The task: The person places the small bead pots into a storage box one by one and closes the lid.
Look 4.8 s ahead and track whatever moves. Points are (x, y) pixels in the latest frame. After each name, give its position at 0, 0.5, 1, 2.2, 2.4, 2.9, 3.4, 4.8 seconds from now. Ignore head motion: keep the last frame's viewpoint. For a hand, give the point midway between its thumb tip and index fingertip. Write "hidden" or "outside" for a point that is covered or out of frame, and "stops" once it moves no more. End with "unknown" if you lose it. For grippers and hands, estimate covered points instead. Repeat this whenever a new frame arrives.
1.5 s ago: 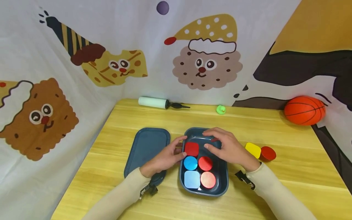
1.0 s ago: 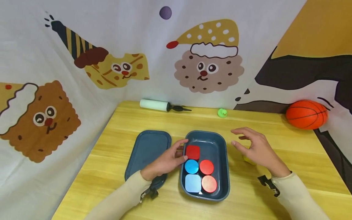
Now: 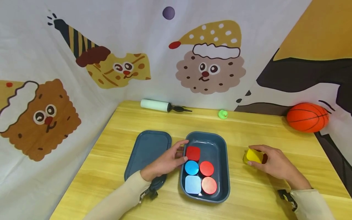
yellow square bead pot: (254, 156) (250, 150) (239, 140) (210, 152) (209, 154) stops
right hand: (250, 155) (247, 150) (235, 140) (205, 153) (204, 155) (202, 157) (207, 152) (263, 145)

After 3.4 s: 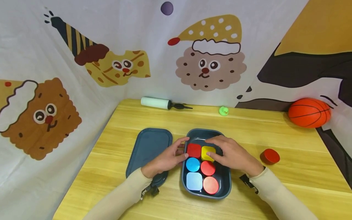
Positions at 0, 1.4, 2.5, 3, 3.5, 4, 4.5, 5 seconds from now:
red round bead pot: (270, 156) (270, 156) (270, 156) (265, 159) (264, 154) (249, 140) (229, 132) (208, 132)
right hand: (208, 149) (264, 141) (268, 153) (264, 157) (262, 154) (247, 140) (228, 132) (206, 134)

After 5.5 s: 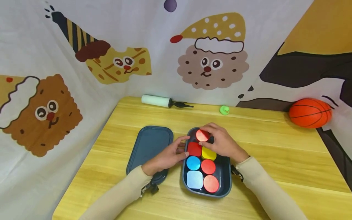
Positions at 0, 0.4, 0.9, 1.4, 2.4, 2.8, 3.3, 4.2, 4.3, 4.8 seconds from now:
dark blue box lid: (150, 152) (150, 152) (150, 152) (150, 152) (150, 152) (150, 152) (150, 152) (148, 151) (148, 148) (165, 138)
left hand: (191, 145) (191, 145) (191, 145) (194, 143) (153, 142) (138, 147) (135, 151) (128, 150) (128, 146) (143, 139)
right hand: (200, 137) (201, 140) (203, 139) (211, 137) (170, 144) (158, 151) (162, 155) (168, 153) (169, 151) (189, 140)

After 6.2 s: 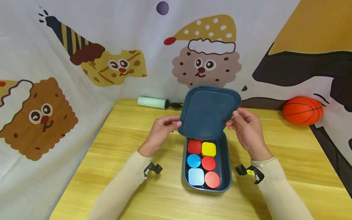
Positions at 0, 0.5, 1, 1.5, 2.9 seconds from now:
dark blue box lid: (209, 112) (210, 129) (206, 141) (208, 152) (208, 158)
left hand: (182, 120) (183, 119) (183, 130) (187, 143) (176, 142)
right hand: (233, 111) (235, 119) (233, 134) (230, 144) (236, 137)

